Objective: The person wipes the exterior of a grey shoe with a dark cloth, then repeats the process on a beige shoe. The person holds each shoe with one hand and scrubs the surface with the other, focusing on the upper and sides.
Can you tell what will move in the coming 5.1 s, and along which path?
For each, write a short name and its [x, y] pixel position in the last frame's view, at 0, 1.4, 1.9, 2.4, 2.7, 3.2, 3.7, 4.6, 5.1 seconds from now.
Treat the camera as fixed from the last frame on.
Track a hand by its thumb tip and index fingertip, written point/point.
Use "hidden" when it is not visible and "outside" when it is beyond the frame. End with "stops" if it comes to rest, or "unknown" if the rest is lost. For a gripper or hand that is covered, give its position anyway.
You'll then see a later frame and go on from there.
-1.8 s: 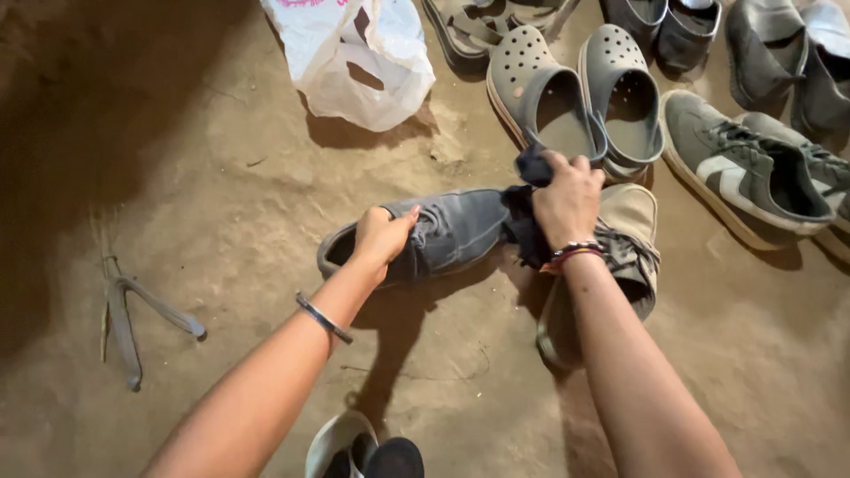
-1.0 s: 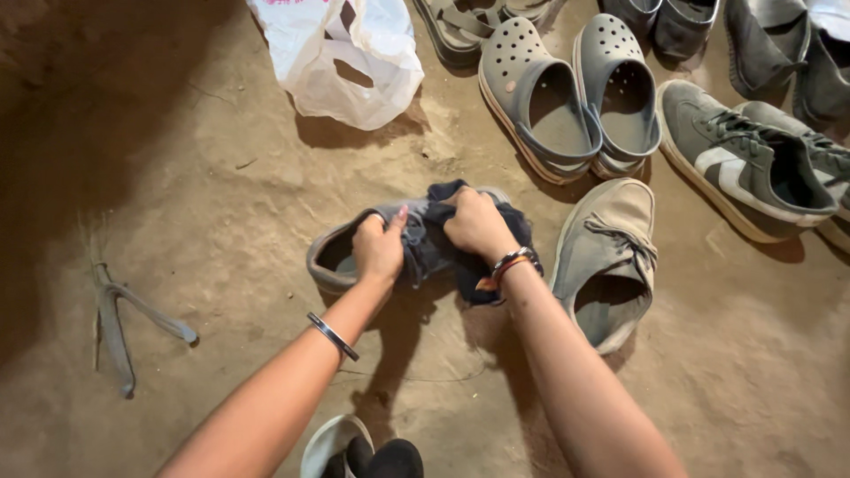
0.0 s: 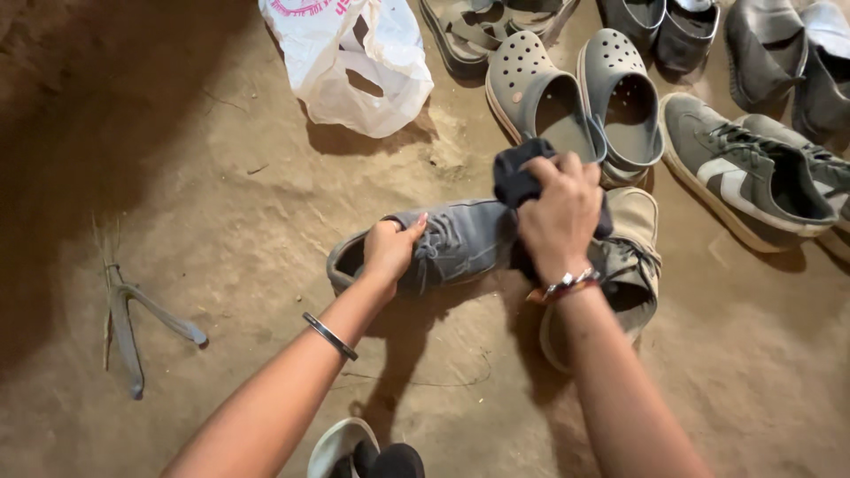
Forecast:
dark cloth: [534, 197] [505, 249] [496, 254] [496, 268] [480, 249] [483, 243] [514, 238] [525, 218] [523, 222]
left hand: [426, 217]/[413, 243] [418, 216]/[406, 240] [421, 213]/[397, 248] [416, 238]/[425, 234] [404, 236]/[415, 233] [404, 231]/[410, 229] [419, 259]/[423, 240] [421, 257]/[420, 229] [420, 261]/[402, 219]
right hand: [526, 204]/[512, 181] [509, 271]/[481, 240] [518, 278]/[482, 254] [518, 254]/[495, 216] [464, 288]/[436, 252] [472, 282]/[450, 263] [531, 228]/[520, 195] [537, 202]/[518, 184] [534, 217]/[518, 198]

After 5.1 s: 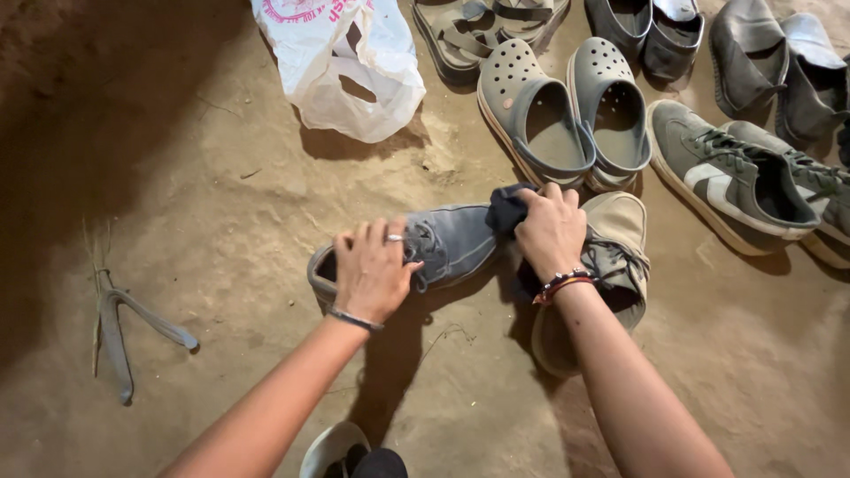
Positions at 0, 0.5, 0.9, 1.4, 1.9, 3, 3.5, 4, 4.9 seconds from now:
grey lace-up shoe: [416, 252] [412, 253] [411, 253] [412, 251] [402, 236] [411, 248] [410, 248] [406, 238] [392, 224]
dark cloth: [518, 226] [510, 238] [516, 232] [520, 239] [564, 202] [487, 203] [508, 203] [513, 226] [519, 253]
left hand: [417, 265]/[399, 223] [410, 264]/[386, 274] [415, 261]/[389, 272] [420, 257]/[387, 268] [387, 206]/[371, 224] [402, 212]/[386, 231] [409, 216]/[390, 230] [407, 222]/[383, 237] [384, 225]/[368, 225]
right hand: [529, 221]/[513, 202] [495, 257]/[474, 246] [493, 249]/[476, 235] [533, 229]/[516, 204] [574, 207]/[585, 174] [499, 207]/[489, 173] [533, 174]/[526, 147] [541, 209]/[529, 173] [546, 232]/[546, 216]

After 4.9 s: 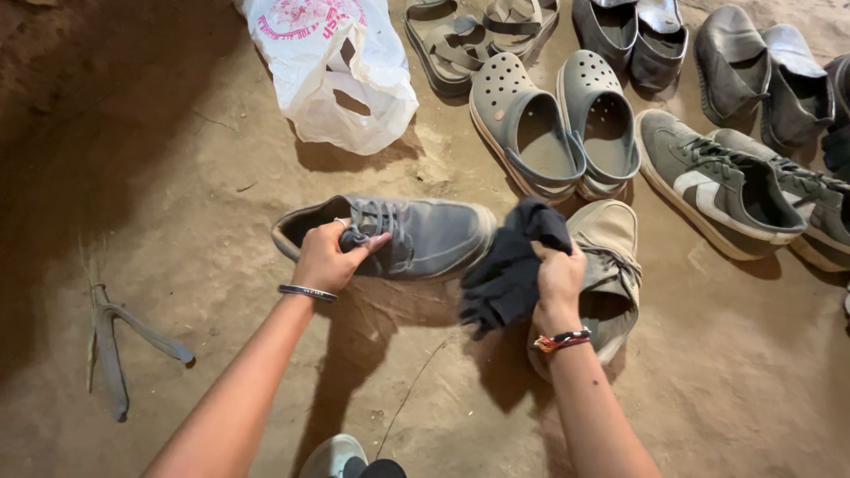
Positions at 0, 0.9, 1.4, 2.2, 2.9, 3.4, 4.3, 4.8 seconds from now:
grey lace-up shoe: [385, 239] [393, 242] [390, 240] [392, 240] [388, 255] [371, 255] [370, 255] [375, 266]
dark cloth: [511, 266] [520, 277] [469, 292] [509, 330] [468, 292] [451, 271] [440, 280] [472, 293]
left hand: [377, 240]/[361, 240] [422, 238]/[374, 227] [415, 225]/[372, 212] [420, 231]/[381, 213] [402, 226]/[370, 254] [370, 248]/[361, 263] [370, 249]/[359, 261] [368, 252]/[357, 274]
right hand: [537, 244]/[537, 229] [538, 262]/[531, 236] [483, 278]/[475, 246] [514, 294]/[503, 279] [451, 318]/[442, 274] [406, 263]/[384, 237] [430, 278]/[405, 245] [472, 279]/[460, 258]

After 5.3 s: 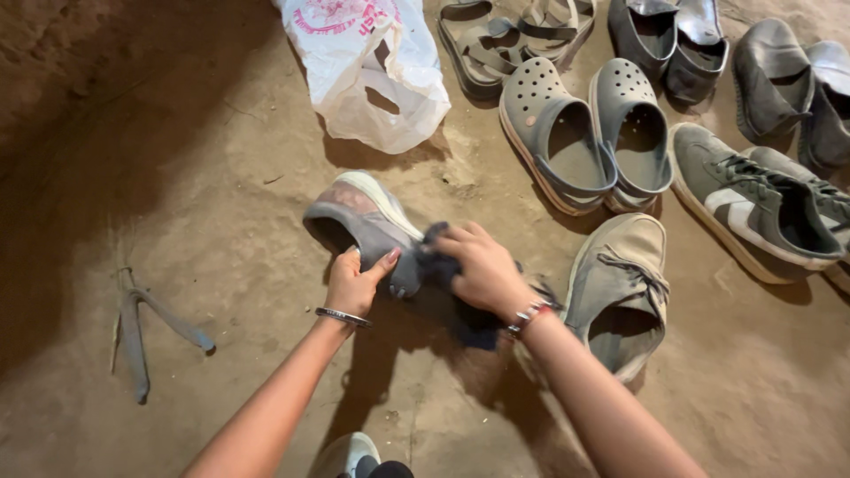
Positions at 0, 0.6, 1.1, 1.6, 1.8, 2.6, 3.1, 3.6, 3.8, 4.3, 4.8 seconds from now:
grey lace-up shoe: [393, 255] [395, 256] [394, 251] [366, 237] [372, 228] [432, 225] [448, 210] [391, 203] [399, 208] [389, 207] [401, 207]
dark cloth: [462, 284] [455, 269] [493, 335] [496, 286] [526, 267] [535, 221] [563, 197] [465, 292] [469, 207] [437, 228] [445, 228]
left hand: [398, 252]/[389, 262] [389, 241]/[373, 235] [379, 228]/[367, 226] [332, 222]/[321, 221] [327, 220]/[323, 217] [376, 242]/[345, 270] [463, 275]/[399, 161] [419, 239]/[325, 157] [418, 246]/[336, 161] [406, 248]/[326, 166] [406, 248]/[340, 168]
right hand: [464, 277]/[432, 250] [461, 259]/[429, 231] [525, 383]/[481, 348] [498, 277]/[501, 255] [552, 245]/[555, 228] [539, 187]/[533, 159] [571, 155]/[575, 116] [480, 254]/[477, 221] [488, 199]/[497, 168] [454, 197]/[457, 169] [457, 209]/[462, 176]

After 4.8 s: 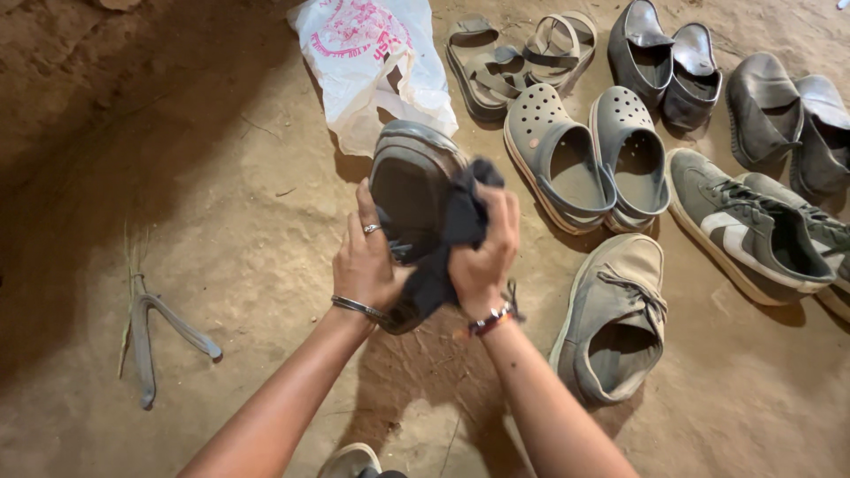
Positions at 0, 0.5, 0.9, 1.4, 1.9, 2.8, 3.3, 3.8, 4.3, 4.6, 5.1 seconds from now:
grey lace-up shoe: [412, 219] [414, 219] [422, 208] [413, 258] [419, 268] [407, 274] [418, 269] stops
dark cloth: [456, 239] [467, 296] [465, 259] [544, 262] [529, 219] [450, 261] [488, 222] [479, 226] [468, 254] [478, 245] [480, 246]
left hand: [415, 259]/[356, 180] [435, 257]/[354, 171] [435, 250]/[375, 155] [421, 281]/[406, 183] [414, 262]/[383, 287] [413, 269]/[392, 280] [413, 267]/[393, 274] [416, 270]/[395, 279] [416, 271]/[397, 280] [412, 273]/[395, 279] [410, 275]/[393, 280]
right hand: [468, 221]/[473, 190] [490, 266]/[486, 238] [483, 255]/[488, 214] [566, 232]/[575, 213] [517, 230]/[573, 185] [443, 274]/[441, 234] [485, 235]/[492, 191] [474, 243]/[455, 199] [459, 256]/[431, 230] [475, 236]/[459, 217] [475, 236]/[461, 218]

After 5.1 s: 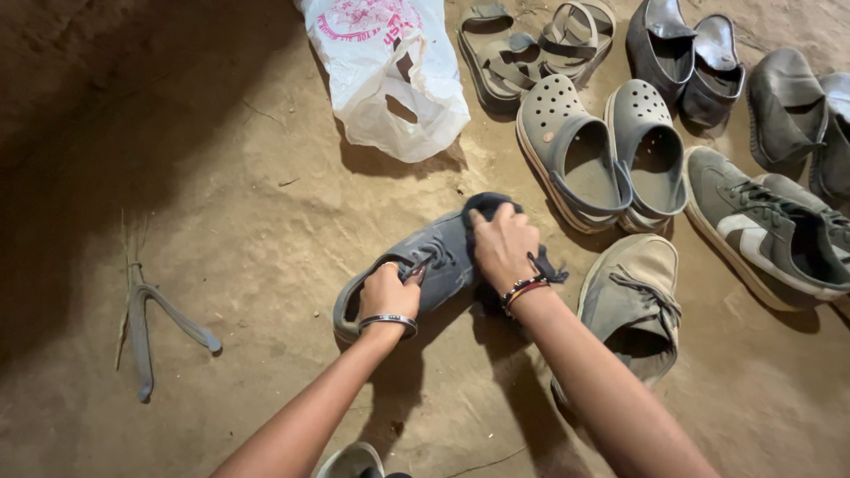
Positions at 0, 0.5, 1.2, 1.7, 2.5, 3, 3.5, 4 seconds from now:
dark cloth: [489, 244] [469, 275] [487, 259] [504, 264] [495, 264] [498, 278] [509, 290] [515, 277]
right hand: [485, 234]/[470, 215] [466, 248]/[444, 228] [478, 250]/[474, 217] [496, 251]/[489, 222] [486, 247]/[480, 215] [491, 274]/[502, 230] [498, 275]/[490, 240] [512, 263]/[488, 234]

